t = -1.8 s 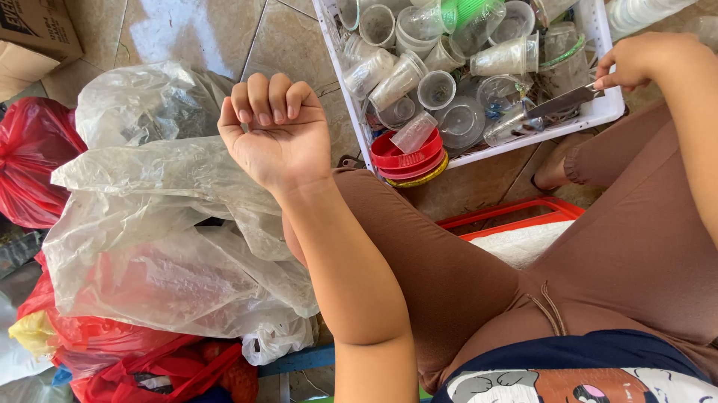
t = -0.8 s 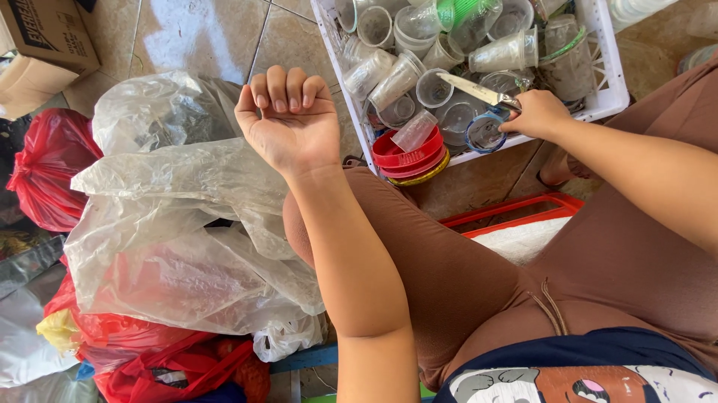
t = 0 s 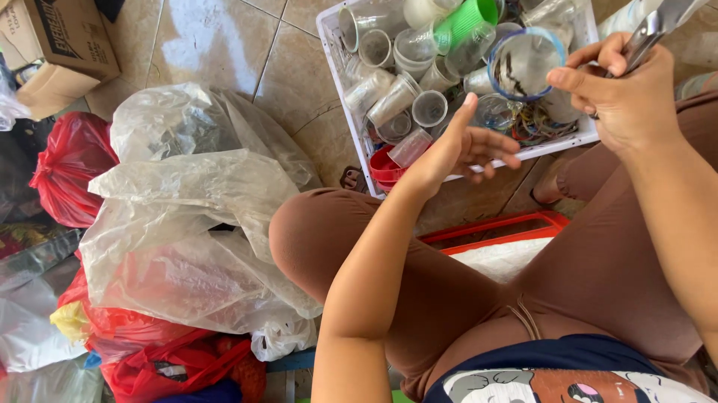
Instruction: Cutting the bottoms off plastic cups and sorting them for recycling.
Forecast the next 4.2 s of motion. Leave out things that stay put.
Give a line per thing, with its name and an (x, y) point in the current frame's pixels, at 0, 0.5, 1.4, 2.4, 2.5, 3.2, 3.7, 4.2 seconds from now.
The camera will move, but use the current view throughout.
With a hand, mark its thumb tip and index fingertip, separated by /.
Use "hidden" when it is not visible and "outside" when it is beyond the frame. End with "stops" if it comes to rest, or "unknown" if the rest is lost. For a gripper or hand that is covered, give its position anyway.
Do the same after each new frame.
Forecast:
metal kitchen knife: (653, 29) (631, 36) (648, 45) (642, 44) (639, 42) (620, 53) (634, 57) (589, 45)
clear plastic cup with blue rim: (526, 64) outside outside hidden outside outside outside outside
left hand: (469, 97)/(517, 152) (533, 134)/(509, 51) (538, 129)/(522, 51) (537, 112)/(503, 46) (537, 113)/(508, 48) (459, 74)/(526, 105) (471, 77)/(529, 96) (439, 68)/(497, 69)
right hand: (562, 79)/(616, 80) (543, 110)/(601, 95) (575, 113)/(627, 95) (556, 103)/(580, 86) (553, 101)/(560, 79) (550, 102)/(557, 92) (555, 103)/(562, 88) (591, 67)/(550, 55)

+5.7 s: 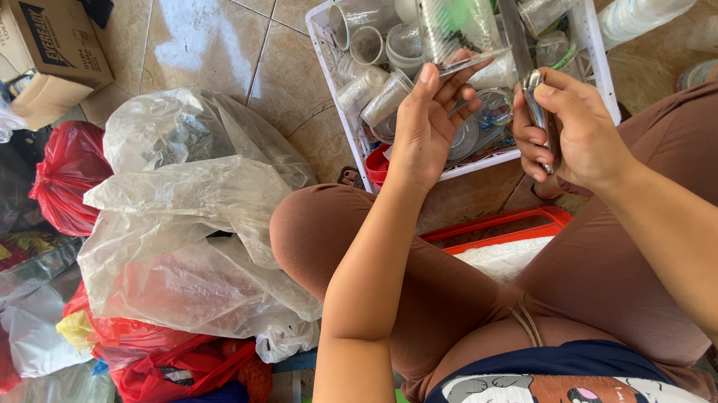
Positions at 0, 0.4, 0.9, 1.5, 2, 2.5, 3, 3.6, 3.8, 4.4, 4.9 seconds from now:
metal kitchen knife: (527, 69) (537, 68) (535, 67) (530, 76) (550, 70) (531, 74) (518, 78) (532, 66) (533, 66) (513, 71) (523, 60)
clear plastic cup with blue rim: (460, 29) (483, 35) (483, 35) (468, 37) (500, 42) (474, 37) (449, 36) (474, 39) (475, 39) (438, 27) (461, 23)
left hand: (428, 73)/(463, 56) (449, 76)/(478, 71) (446, 75)/(477, 60) (421, 67)/(475, 62) (461, 75)/(498, 66) (430, 69)/(473, 56) (412, 66)/(451, 54) (445, 78)/(460, 83) (441, 77)/(454, 90) (411, 71)/(440, 51) (441, 80)/(453, 85)
right hand: (539, 88)/(519, 101) (550, 77)/(528, 100) (548, 76)/(526, 102) (540, 87)/(520, 112) (562, 72)/(540, 96) (541, 82)/(524, 108) (529, 88)/(516, 109) (542, 77)/(526, 97) (539, 75)/(527, 94) (527, 92)/(518, 107) (536, 84)/(526, 102)

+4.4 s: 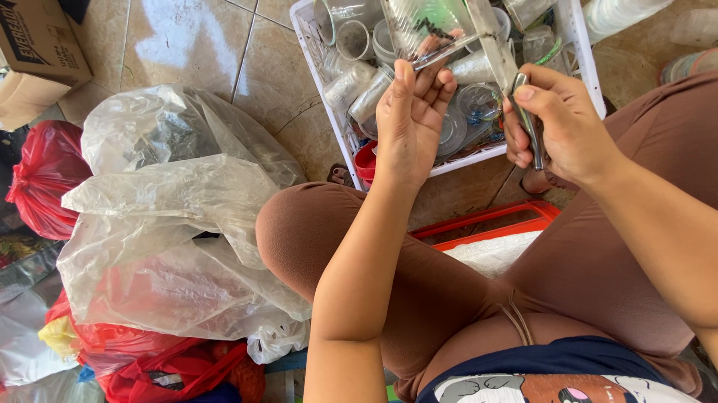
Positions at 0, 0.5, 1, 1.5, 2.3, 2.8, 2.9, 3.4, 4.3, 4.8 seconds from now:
metal kitchen knife: (505, 69) (515, 58) (519, 49) (495, 72) (503, 63) (505, 65) (504, 65) (505, 65) (508, 65) (539, 56)
clear plastic cup with blue rim: (429, 25) (452, 21) (456, 17) (420, 11) (440, 23) (453, 28) (450, 26) (418, 20) (444, 22) (464, 39)
left hand: (402, 70)/(431, 50) (433, 79)/(445, 84) (456, 89)/(447, 61) (409, 72)/(424, 51) (445, 80)/(434, 54) (456, 84)/(446, 60) (454, 85)/(440, 59) (403, 68)/(433, 63) (424, 73)/(441, 60) (474, 113)/(441, 43)
right hand: (520, 91)/(511, 106) (528, 83)/(518, 101) (533, 75)/(521, 92) (509, 96)/(501, 113) (517, 86)/(508, 103) (516, 86)/(509, 101) (515, 88)/(507, 104) (517, 85)/(509, 104) (520, 84)/(510, 106) (546, 80)/(530, 91)

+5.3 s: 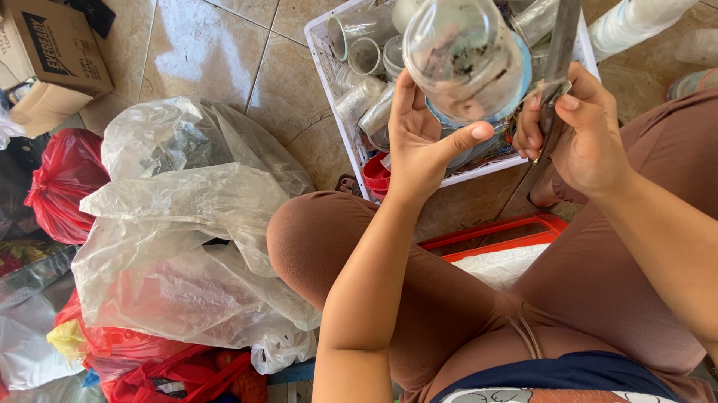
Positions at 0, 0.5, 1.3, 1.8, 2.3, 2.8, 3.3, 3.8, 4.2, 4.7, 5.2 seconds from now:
metal kitchen knife: (555, 76) (598, 77) (657, 77) (646, 70) (628, 43) (575, 86) (607, 72) (648, 71) (648, 70) (660, 71) (643, 61)
clear plastic cup with blue rim: (466, 60) (525, 98) (571, 138) (575, 135) (565, 109) (513, 87) (527, 103) (521, 102) (523, 104) (518, 97) (509, 95)
left hand: (484, 138)/(434, 60) (517, 169)/(482, 73) (541, 198)/(528, 98) (539, 198)/(528, 97) (528, 191)/(513, 86) (502, 170)/(466, 74) (509, 177)/(481, 77) (507, 178)/(482, 79) (510, 179)/(485, 79) (507, 173)/(479, 75) (502, 171)/(470, 76)
right hand: (557, 99)/(541, 102) (604, 78)/(542, 84) (607, 99)/(547, 81) (559, 111)/(551, 74) (543, 124)/(560, 82) (567, 92)/(541, 129) (599, 90)/(552, 103) (572, 122)/(564, 99) (568, 114)/(560, 87) (569, 124)/(572, 100) (691, 74)/(581, 93)

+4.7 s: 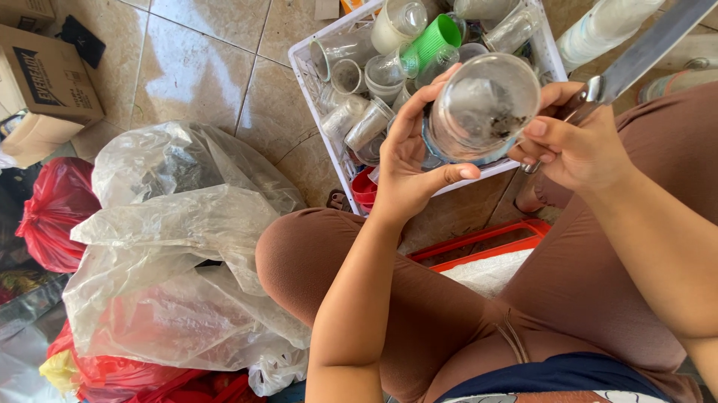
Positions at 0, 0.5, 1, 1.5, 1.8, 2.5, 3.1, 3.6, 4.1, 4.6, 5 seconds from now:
metal kitchen knife: (611, 81) (592, 72) (580, 97) (574, 86) (577, 84) (570, 92) (564, 92) (567, 90) (565, 90) (572, 83) (561, 65)
clear plastic cup with blue rim: (482, 110) (476, 108) (501, 137) (501, 140) (504, 139) (504, 135) (489, 120) (497, 118) (484, 112) (503, 119) (453, 103)
left hand: (479, 181)/(445, 91) (475, 180)/(437, 92) (491, 202)/(468, 106) (490, 206)/(470, 108) (489, 206)/(474, 109) (488, 204)/(472, 107) (482, 189)/(460, 100) (487, 183)/(462, 101) (481, 177)/(449, 90) (496, 186)/(472, 97) (456, 168)/(428, 93)
right hand: (535, 132)/(535, 110) (633, 83)/(542, 103) (513, 128)/(582, 78) (503, 135)/(574, 70) (501, 136)/(572, 68) (517, 126)/(577, 81) (504, 124)/(556, 75) (515, 112)/(566, 66) (523, 109)/(580, 57) (513, 112)/(567, 65) (581, 68)/(512, 88)

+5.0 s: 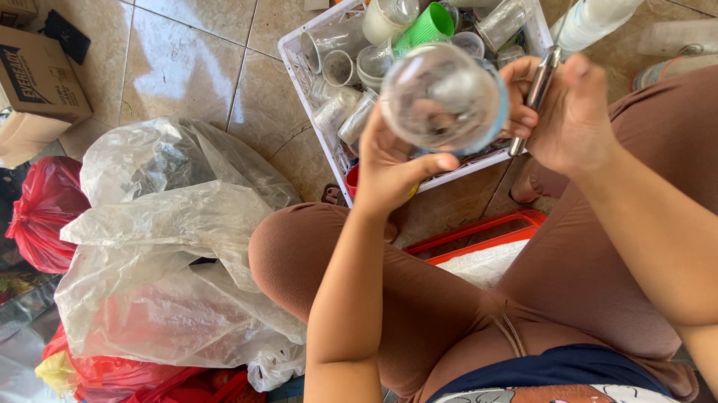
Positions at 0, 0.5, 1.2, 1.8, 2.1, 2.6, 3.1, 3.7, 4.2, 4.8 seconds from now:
metal kitchen knife: (553, 56) (562, 71) (569, 73) (572, 75) (577, 72) (544, 69) (546, 97) (492, 55) (486, 59) (480, 63)
clear plastic cup with blue rim: (443, 98) (467, 120) (471, 120) (476, 123) (445, 112) (450, 112) (481, 131) (434, 124) (431, 108) (392, 97)
left hand: (448, 166)/(417, 88) (458, 186)/(433, 93) (457, 188)/(435, 92) (459, 183)/(436, 91) (443, 177)/(407, 80) (447, 177)/(411, 81) (475, 189)/(446, 105) (486, 180)/(425, 92) (463, 167)/(423, 104) (428, 153)/(392, 100)
right hand: (573, 59)/(503, 81) (515, 126)/(505, 102) (517, 124)/(508, 99) (520, 124)/(517, 97) (518, 122)/(510, 111) (562, 104)/(498, 106) (592, 77)/(497, 117) (461, 116)/(468, 99) (475, 112)/(466, 118) (470, 110)/(464, 117)

